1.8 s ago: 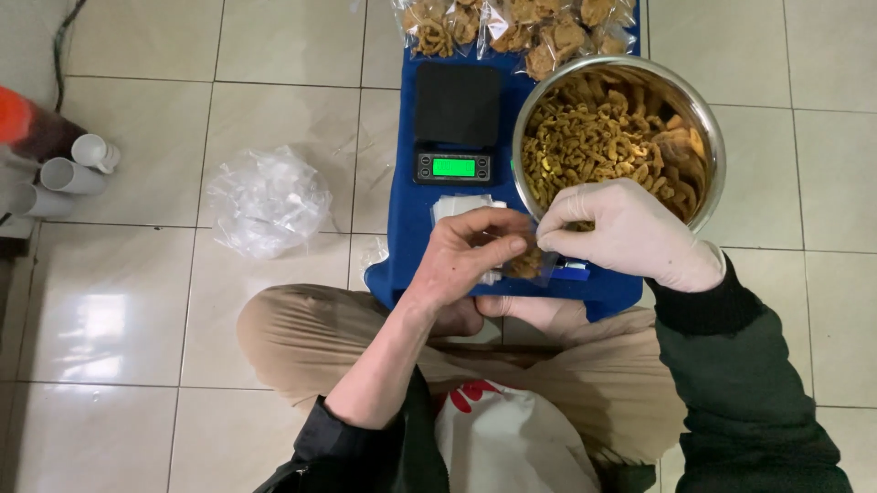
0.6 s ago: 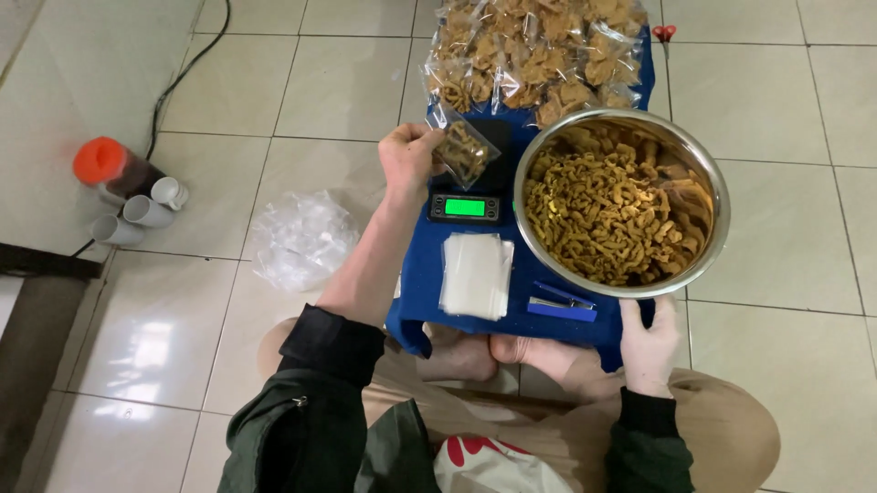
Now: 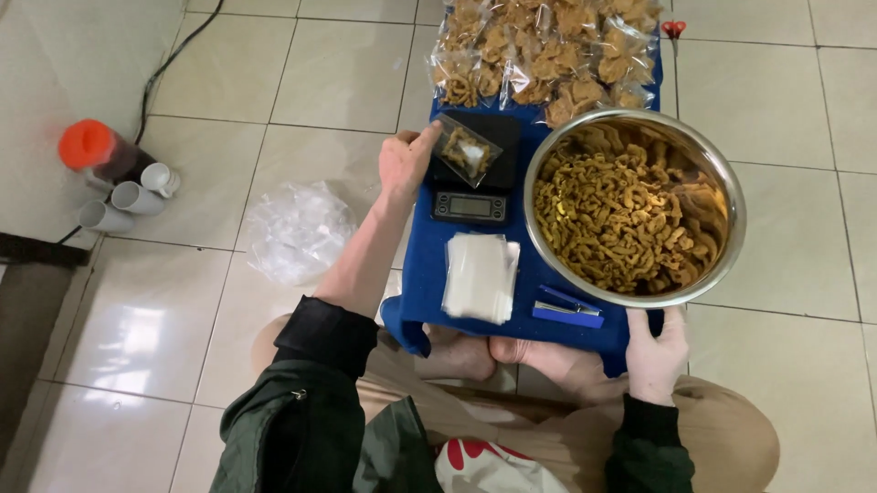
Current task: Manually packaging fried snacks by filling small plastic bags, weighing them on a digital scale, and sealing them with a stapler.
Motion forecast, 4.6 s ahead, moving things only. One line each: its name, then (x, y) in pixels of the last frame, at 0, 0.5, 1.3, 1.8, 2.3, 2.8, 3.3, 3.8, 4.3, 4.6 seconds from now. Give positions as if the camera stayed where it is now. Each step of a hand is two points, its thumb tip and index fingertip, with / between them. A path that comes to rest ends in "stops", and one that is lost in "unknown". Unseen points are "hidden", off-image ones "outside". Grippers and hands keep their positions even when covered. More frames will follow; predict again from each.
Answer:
small clear bag of fried snacks: (466, 149) (458, 150) (458, 150) (458, 150) (453, 146) (417, 255) (441, 337) (444, 344) (461, 342) (454, 337)
left hand: (437, 125)/(424, 141) (369, 257)/(351, 250) (358, 274)/(347, 264) (422, 146)/(407, 159) (424, 143)/(426, 140) (381, 228)/(387, 240) (412, 313)/(418, 318) (418, 315)/(432, 315) (459, 364)/(459, 316) (460, 363)/(451, 311)
right hand: (632, 298)/(661, 285) (631, 304)/(656, 290) (629, 304)/(648, 292) (630, 310)/(650, 293) (625, 302)/(657, 286) (675, 315)/(690, 307) (595, 237)/(593, 233) (575, 236)/(578, 231) (594, 222)/(593, 215) (610, 207)/(614, 199)

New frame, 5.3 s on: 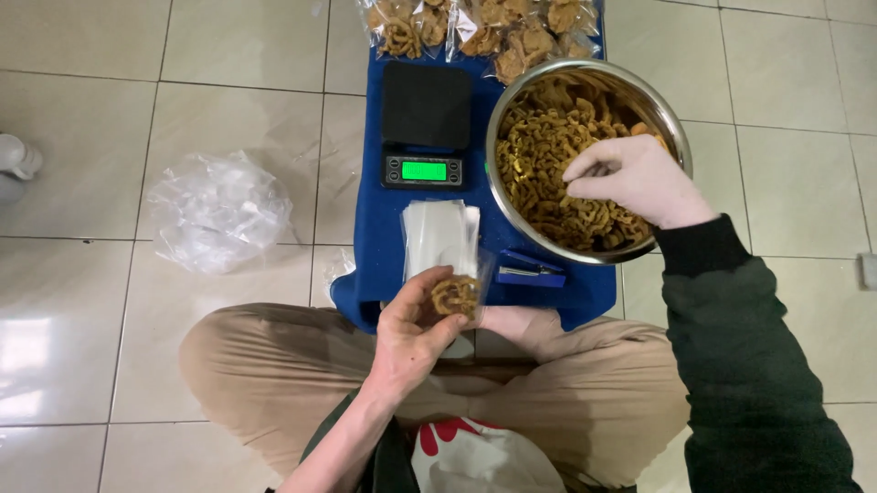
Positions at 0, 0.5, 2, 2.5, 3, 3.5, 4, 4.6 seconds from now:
small clear bag of fried snacks: (458, 294) (493, 274) (433, 93) (425, 104) stops
left hand: (471, 319)/(456, 269) (488, 304)/(485, 251) (411, 87)/(398, 88) (378, 87)/(383, 114) (346, 87)/(360, 121) (351, 89)/(361, 120) (384, 94)/(377, 121) (400, 106)/(388, 129)
right hand: (570, 195)/(569, 181) (537, 252)/(522, 243) (595, 297)/(619, 272) (592, 300)/(615, 270) stops

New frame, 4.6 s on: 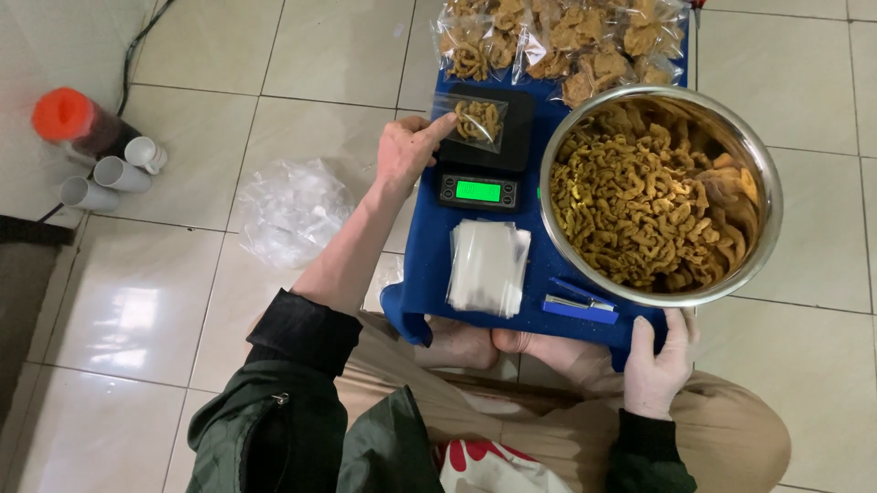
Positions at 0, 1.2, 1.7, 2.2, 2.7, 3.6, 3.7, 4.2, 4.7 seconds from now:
small clear bag of fried snacks: (474, 120) (554, 379) (539, 367) (512, 367) (513, 354) (548, 313) (549, 312) (557, 303) (583, 320)
left hand: (450, 120)/(440, 141) (542, 376)/(546, 347) (539, 397)/(546, 363) (515, 394)/(522, 360) (514, 379)/(519, 348) (547, 339)/(551, 304) (548, 342)/(553, 305) (556, 346)/(565, 283) (555, 272)/(560, 274)
right hand: (640, 326)/(666, 301) (571, 377)/(576, 364) (692, 290)/(701, 268) (653, 210)/(654, 212) (657, 208)/(649, 203) (598, 307)/(582, 286) (610, 316)/(591, 280) (588, 313)/(590, 301) (614, 293)/(617, 284)

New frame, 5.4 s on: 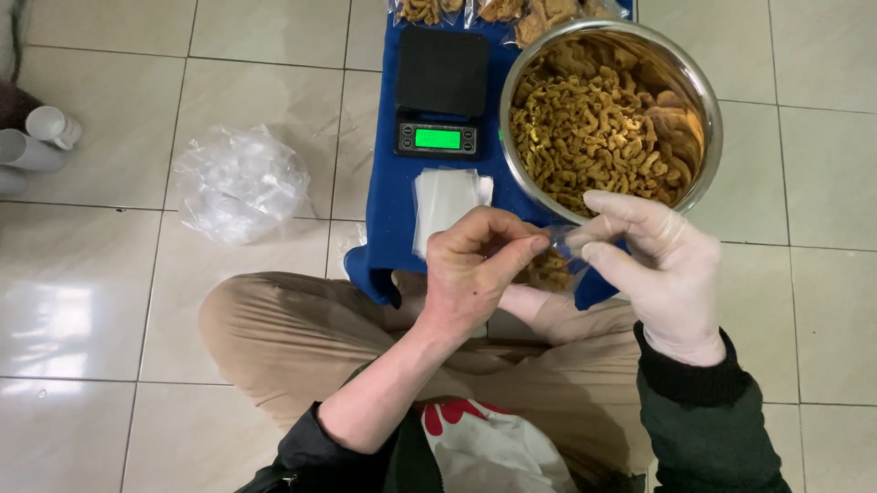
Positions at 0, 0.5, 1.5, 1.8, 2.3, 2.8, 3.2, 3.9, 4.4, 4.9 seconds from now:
small clear bag of fried snacks: (551, 264) (542, 268) (534, 277) (529, 275) (528, 274) (534, 282) (528, 291) (523, 292) (527, 298) (518, 305)
left hand: (541, 245)/(532, 243) (535, 245)/(536, 235) (502, 253)/(524, 246) (509, 256)/(521, 237) (508, 247)/(522, 232) (513, 257)/(529, 254) (512, 257)/(527, 249) (490, 269)/(515, 271) (514, 278)/(527, 263) (513, 281)/(520, 281)
right hand: (587, 261)/(591, 201) (577, 251)/(580, 236) (591, 266)/(584, 252) (568, 258)/(566, 233) (564, 252)/(568, 243) (567, 257)/(576, 261) (571, 269)/(570, 269) (558, 274)/(566, 264) (550, 285)/(551, 272) (543, 286)/(547, 268)

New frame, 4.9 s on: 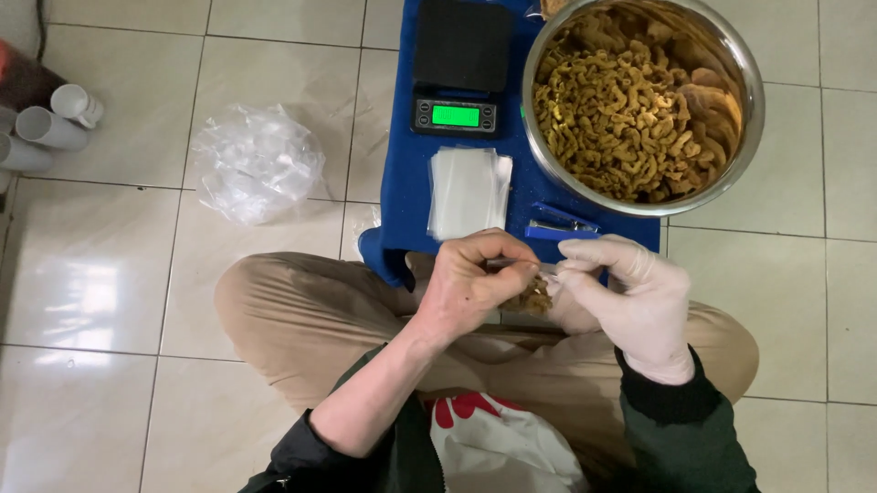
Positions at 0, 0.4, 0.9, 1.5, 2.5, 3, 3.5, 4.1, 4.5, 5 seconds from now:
small clear bag of fried snacks: (530, 292) (472, 274) (485, 275) (510, 287) (499, 287) (493, 287) (502, 286) (508, 295) (505, 298) (489, 277)
blue stapler: (562, 226) (544, 222) (561, 252) (563, 282) (548, 281) (554, 279) (559, 278) (551, 282) (551, 281) (565, 252)
left hand: (526, 267)/(534, 267) (470, 248)/(481, 250) (487, 253)/(496, 253) (512, 262)/(502, 271) (510, 263)/(504, 277) (491, 262)/(501, 265) (496, 260)/(505, 261) (509, 261)/(517, 265) (508, 267)/(518, 268) (469, 240)/(475, 238)
right hand: (558, 273)/(562, 254) (552, 251)/(555, 210) (554, 278)/(558, 232) (552, 296)/(539, 257) (544, 295)/(535, 268) (543, 291)/(536, 261) (549, 291)/(539, 258) (541, 293)/(532, 260) (539, 297)/(530, 263) (552, 265)/(554, 225)

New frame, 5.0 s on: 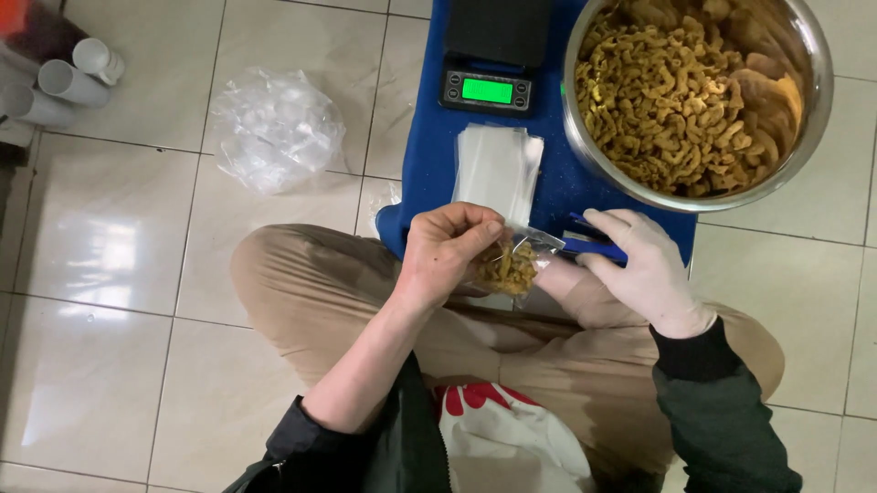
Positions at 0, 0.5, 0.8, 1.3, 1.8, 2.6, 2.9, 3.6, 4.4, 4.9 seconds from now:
small clear bag of fried snacks: (511, 264) (493, 253) (465, 201) outside outside (402, 18) stops
empty clear plastic bag: (495, 173) (495, 173) (495, 173) (495, 173) (495, 173) (495, 173) (495, 173) (495, 173) (497, 193) (499, 196)
left hand: (495, 226)/(501, 224) (480, 227)/(491, 215) (459, 173)/(467, 167) outside outside outside (349, 12)/outside (475, 241)/(479, 202) (486, 230)/(481, 232) (468, 216)/(472, 208)
right hand: (580, 256)/(585, 215) (577, 248)/(590, 204) (583, 248)/(606, 201) (574, 252)/(599, 207) (574, 257)/(599, 193) (574, 256)/(594, 205) (572, 253)/(593, 211) (576, 239)/(596, 199) (562, 250)/(588, 212) (563, 250)/(588, 215)

